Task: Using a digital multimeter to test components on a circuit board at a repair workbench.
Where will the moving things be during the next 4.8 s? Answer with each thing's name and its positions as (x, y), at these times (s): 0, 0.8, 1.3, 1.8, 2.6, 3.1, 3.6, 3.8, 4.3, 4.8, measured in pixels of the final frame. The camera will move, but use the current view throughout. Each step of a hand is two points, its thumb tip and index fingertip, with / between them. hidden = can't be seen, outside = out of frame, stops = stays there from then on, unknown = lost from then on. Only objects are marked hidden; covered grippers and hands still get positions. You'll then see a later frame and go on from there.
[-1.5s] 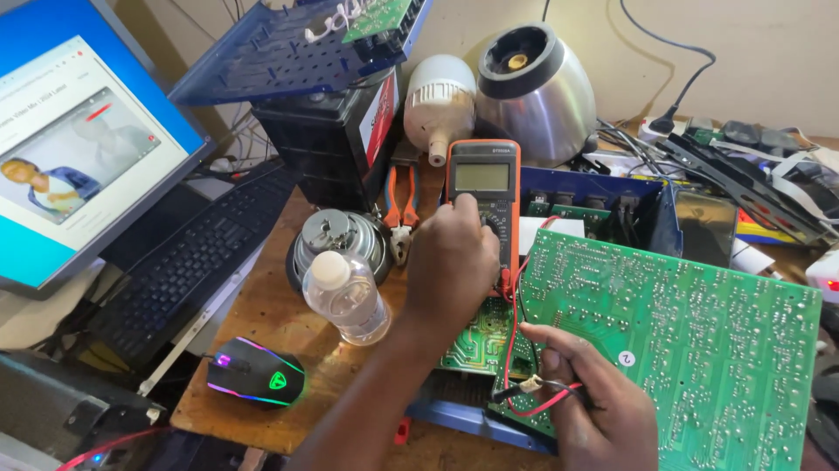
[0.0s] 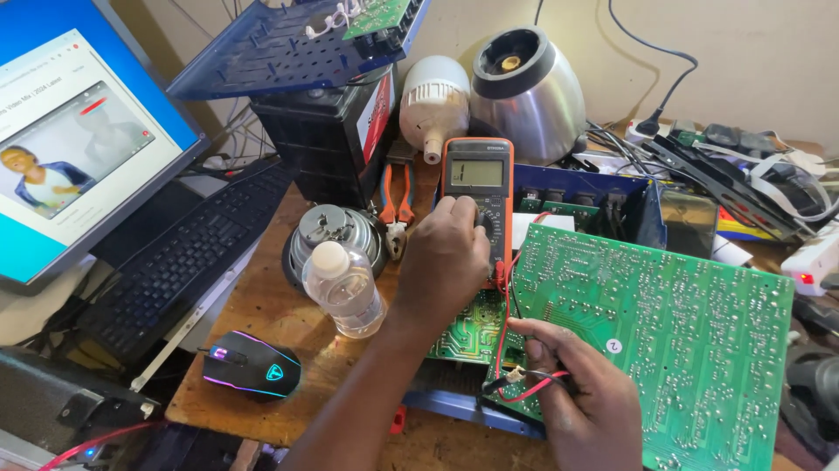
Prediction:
red multimeter probe: (566, 412) outside outside (580, 462) (601, 436) (587, 456) (729, 329) (679, 336) (638, 342) (644, 341)
black multimeter probe: (530, 373) (534, 444) outside (471, 469) (586, 399) (490, 417) (432, 350) (494, 318) (543, 323) (536, 318)
left hand: (474, 230)/(469, 231) (556, 411)/(550, 343) (565, 459)/(573, 379) (509, 412)/(525, 395) (500, 418)/(515, 399) (534, 417)/(548, 379) (474, 341)/(517, 319) (542, 308)/(565, 285) (577, 319)/(577, 306) (570, 318)/(571, 318)
right hand: (531, 350)/(510, 331) (526, 359)/(515, 326) (551, 352)/(532, 330) (546, 455)/(502, 349) (542, 425)/(535, 422) (520, 431)/(519, 348) (702, 316)/(731, 316) (655, 324)/(637, 320) (630, 342)/(621, 328) (635, 341)/(622, 325)

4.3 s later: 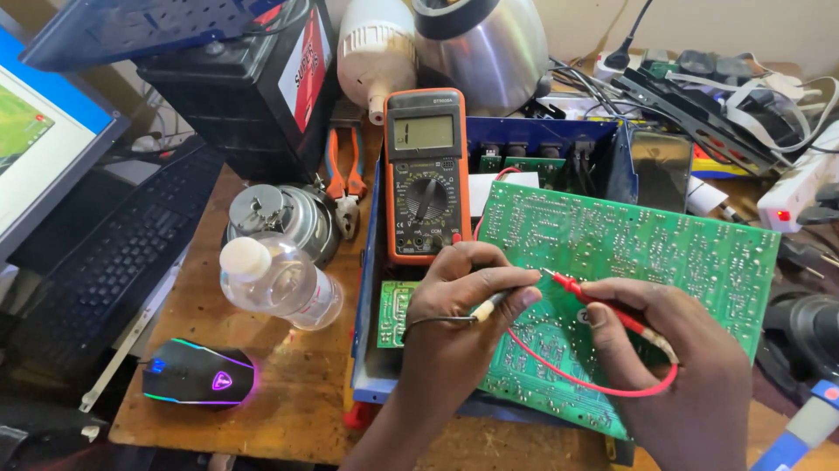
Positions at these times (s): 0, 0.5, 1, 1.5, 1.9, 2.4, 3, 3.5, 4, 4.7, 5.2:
left hand: (537, 291)/(537, 275) (530, 290)/(530, 291) stops

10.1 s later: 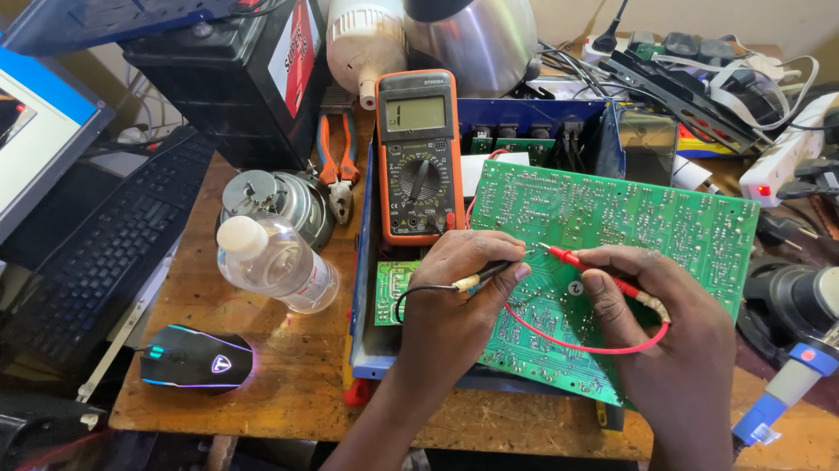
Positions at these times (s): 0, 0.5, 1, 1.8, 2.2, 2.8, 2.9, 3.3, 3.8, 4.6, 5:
red multimeter probe: (603, 275) (602, 276) (602, 276) (603, 277) (604, 278) (604, 277) (605, 278) (603, 278) (604, 278) (605, 274) (647, 281)
right hand: (590, 275)/(582, 261) (589, 275)/(579, 264) (590, 274)/(579, 265) (590, 275)/(581, 266) (590, 276)/(582, 266) (591, 277)/(583, 266) (591, 276)/(583, 265) (591, 276)/(582, 266) (591, 275)/(582, 265) (593, 278)/(585, 262) (642, 266)/(634, 269)

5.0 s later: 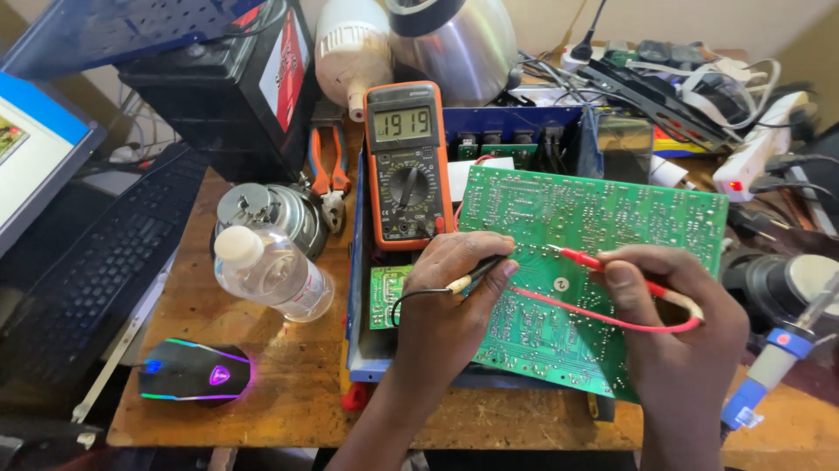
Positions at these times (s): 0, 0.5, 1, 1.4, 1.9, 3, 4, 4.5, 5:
red multimeter probe: (621, 275) (775, 296) (729, 257) (754, 204) (814, 115) (736, 301) (733, 260) (645, 121) (705, 162)
black multimeter probe: (481, 271) (444, 275) (397, 274) (419, 282) (438, 292) (389, 312) (455, 253) stops
large green circuit board: (585, 279) (587, 288) (575, 256) (581, 287) (581, 332) (545, 297) (552, 288) stops
left hand: (513, 263)/(512, 253) (461, 260)/(465, 239) (422, 259)/(444, 239) (443, 268)/(455, 248) (465, 282)/(476, 251) (419, 282)/(435, 283) (480, 233)/(476, 222) (482, 235)/(476, 231) (474, 235)/(472, 228)
right hand: (615, 261)/(609, 264) (714, 312)/(755, 265) (702, 246)/(703, 211) (742, 209)/(740, 269) outside/(809, 6) (768, 231)/(709, 260) (758, 233)/(745, 232) (621, 131)/(590, 103) (749, 27)/(722, 17)

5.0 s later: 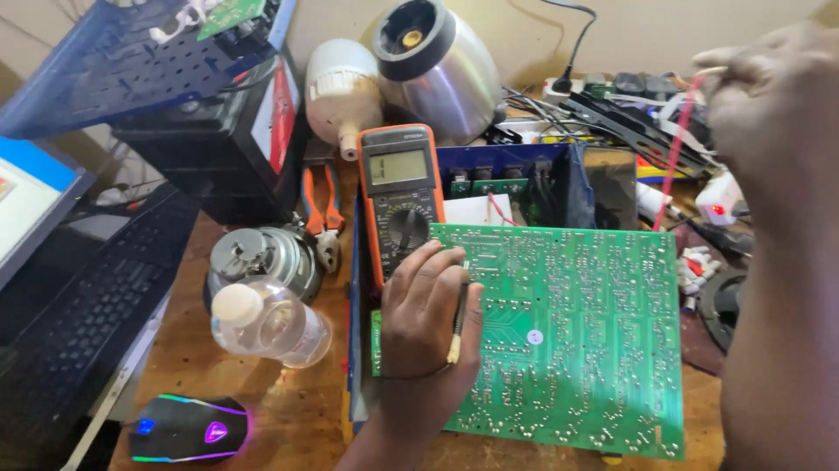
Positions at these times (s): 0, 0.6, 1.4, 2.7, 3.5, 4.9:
red multimeter probe: (693, 209) (769, 256) (740, 235) (555, 308) (551, 309) (597, 314)
black multimeter probe: (460, 311) (452, 309) (399, 326) (455, 296) (458, 307) (454, 306)
left hand: (474, 288)/(472, 280) (467, 286)/(456, 281) (406, 291)/(417, 268) (477, 287)/(476, 266) (480, 294)/(485, 279) (483, 296)/(484, 276)
right hand: (720, 73)/(694, 64) (768, 205)/(744, 199) (724, 175)/(706, 161) (542, 308)/(537, 292) (536, 309)/(527, 288) (592, 290)/(597, 317)

